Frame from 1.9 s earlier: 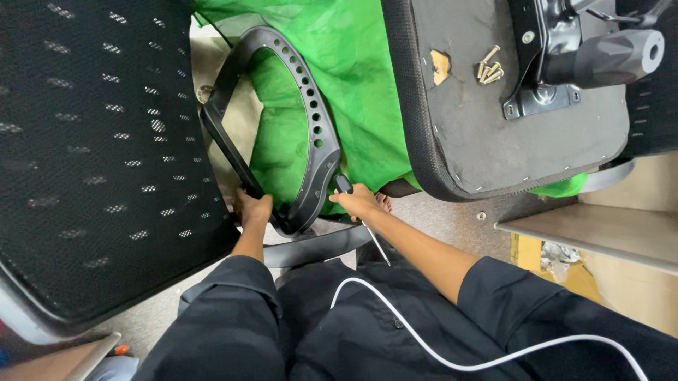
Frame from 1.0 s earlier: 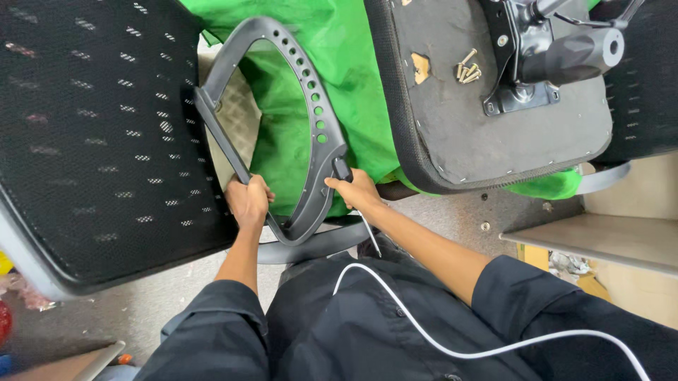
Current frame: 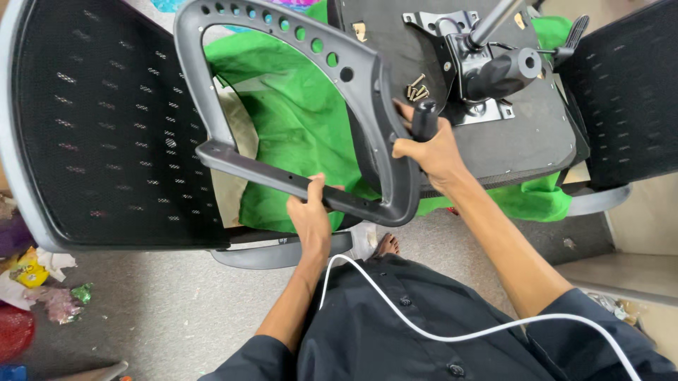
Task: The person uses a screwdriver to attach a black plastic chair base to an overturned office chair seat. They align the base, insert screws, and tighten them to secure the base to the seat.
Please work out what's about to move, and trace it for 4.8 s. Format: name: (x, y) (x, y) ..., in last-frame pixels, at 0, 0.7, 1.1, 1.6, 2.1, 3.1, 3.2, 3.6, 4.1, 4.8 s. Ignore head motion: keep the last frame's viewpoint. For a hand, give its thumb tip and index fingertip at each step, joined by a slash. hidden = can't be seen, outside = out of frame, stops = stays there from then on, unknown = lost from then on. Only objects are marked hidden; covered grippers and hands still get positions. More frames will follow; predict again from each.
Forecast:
black plastic loop armrest frame with holes: (324, 53) (394, 42) (403, 47) (391, 40) (381, 30) (390, 34) (391, 32) (392, 33) (397, 30) (401, 33)
black-handled screwdriver: (424, 125) (548, 124) (568, 102) (559, 90) (535, 104) (436, 165) (418, 170) (375, 195) (367, 211) (359, 209)
left hand: (318, 176)/(321, 177) (297, 178)/(329, 157) (324, 177)/(339, 169) (341, 186)/(352, 193) (336, 174)/(344, 188) (318, 164)/(324, 198) (323, 166)/(333, 193) (357, 175)/(354, 195) (310, 150)/(308, 176) (310, 139)/(306, 130)
right hand: (396, 150)/(393, 101) (512, 158)/(503, 96) (534, 140)/(513, 85) (521, 114)/(513, 72) (504, 122)/(507, 95) (414, 144)/(413, 157) (399, 163)/(397, 166) (372, 212)/(367, 194) (364, 234)/(374, 202) (357, 228)/(364, 202)

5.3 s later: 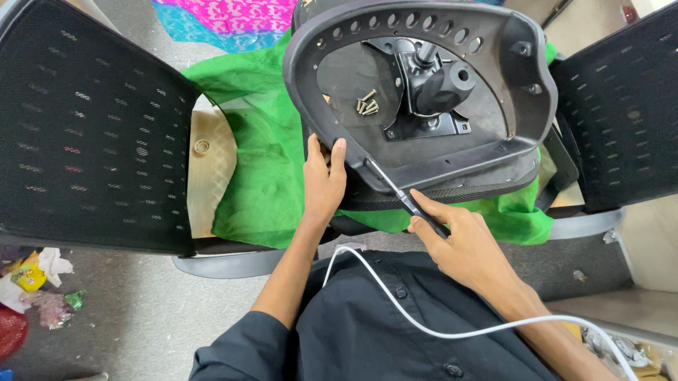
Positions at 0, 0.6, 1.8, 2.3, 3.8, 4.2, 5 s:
black-handled screwdriver: (408, 201) (408, 204) (409, 193) (422, 194) (422, 199) (415, 193) (425, 190)
left hand: (341, 142)/(331, 132) (341, 140)/(333, 136) (345, 141)/(335, 137) (344, 142)/(336, 136) (357, 148)/(352, 131) (359, 157)/(361, 140) (359, 159)/(362, 140)
right hand: (414, 220)/(413, 189) (417, 210)/(399, 205) (417, 212)/(420, 186) (453, 187)/(428, 197) (450, 198)/(422, 201) (420, 206)/(420, 190) (459, 185)/(432, 189)

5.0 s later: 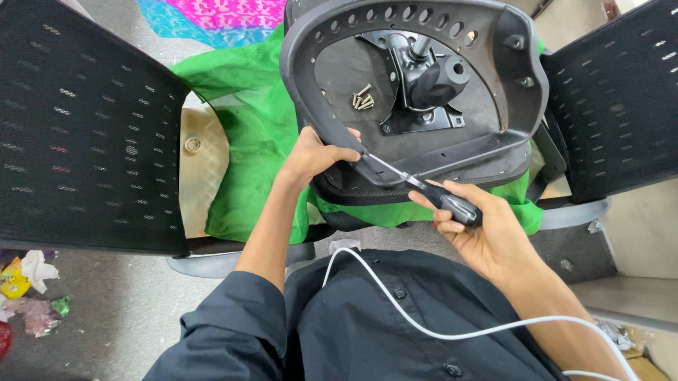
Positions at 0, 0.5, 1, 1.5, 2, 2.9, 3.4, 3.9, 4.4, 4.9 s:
right hand: (456, 181)/(429, 185) (417, 216)/(420, 189) (449, 190)/(433, 184) (429, 200)/(446, 167) (437, 183)/(442, 162) (434, 185)/(448, 156) (427, 189)/(440, 178) (428, 200)/(434, 174) (431, 190)/(440, 171) (425, 188)/(439, 173)

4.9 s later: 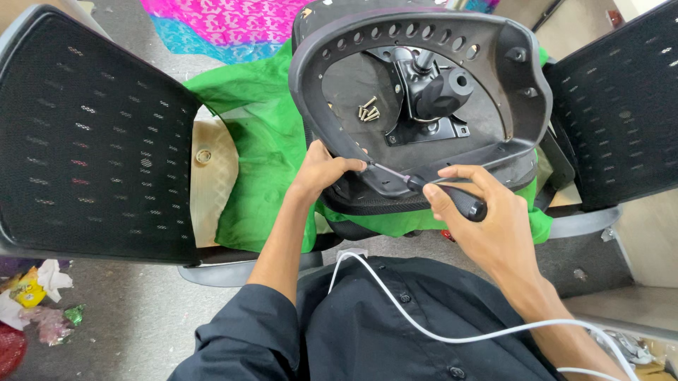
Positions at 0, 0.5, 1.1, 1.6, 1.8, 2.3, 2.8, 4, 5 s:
black-handled screwdriver: (426, 186) (427, 189) (428, 188) (429, 186) (430, 187) (444, 182) (464, 178) (485, 168) (432, 166)
left hand: (361, 167)/(361, 153) (361, 166)/(361, 152) (361, 167)/(362, 153) (361, 167)/(361, 153) (363, 166)/(360, 150) (356, 164)/(304, 126) (388, 150)/(375, 139) (398, 155)/(401, 140) (339, 150)/(299, 137)
right hand: (431, 194)/(444, 180) (432, 208)/(440, 181) (435, 206)/(442, 179) (436, 197)/(442, 181) (438, 202)/(443, 184) (450, 195)/(455, 179) (472, 192)/(477, 177) (495, 182)/(498, 169) (444, 181)/(446, 164)

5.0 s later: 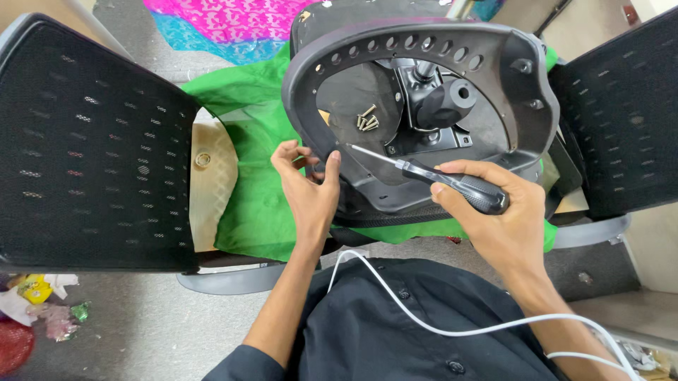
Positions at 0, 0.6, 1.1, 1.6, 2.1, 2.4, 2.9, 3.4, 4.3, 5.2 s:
black plastic loop armrest frame with holes: (417, 45) (420, 42) (420, 42) (420, 44) (421, 43) (420, 43) (419, 45) (420, 45) (401, 47) (424, 46)
black-handled screwdriver: (428, 175) (411, 173) (411, 175) (412, 169) (409, 175) (399, 184) (406, 177) (401, 179) (405, 171) (403, 171)
left hand: (336, 156)/(296, 142) (342, 149)/(331, 133) (343, 149)/(333, 133) (343, 152)/(330, 127) (345, 152)/(332, 126) (344, 151)/(331, 124) (344, 150)/(330, 122) (345, 151)/(330, 121) (343, 150)/(325, 131) (351, 152)/(334, 130)
right hand: (439, 190)/(442, 173) (417, 186)/(423, 169) (418, 189)/(423, 169) (421, 183)/(424, 164) (415, 199)/(415, 175) (408, 216)/(392, 199) (415, 193)/(421, 171) (408, 203)/(405, 177) (417, 190)/(414, 169) (414, 193)/(413, 167)

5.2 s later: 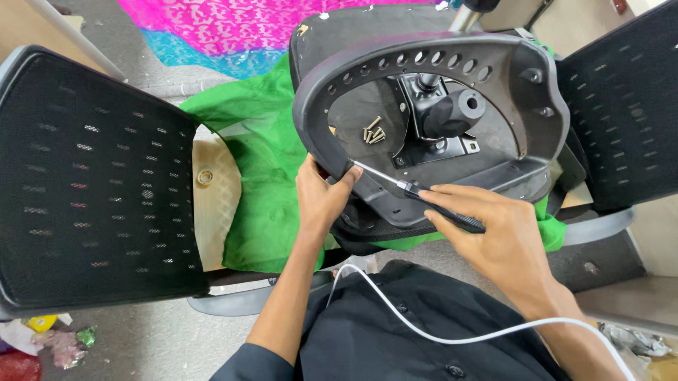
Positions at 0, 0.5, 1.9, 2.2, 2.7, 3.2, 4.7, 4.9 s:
right hand: (430, 214)/(427, 187) (456, 199)/(437, 181) (431, 222)/(438, 174) (429, 226)/(432, 176) (432, 207)/(429, 171) (420, 214)/(417, 180) (443, 199)/(436, 169) (435, 210)/(455, 158)

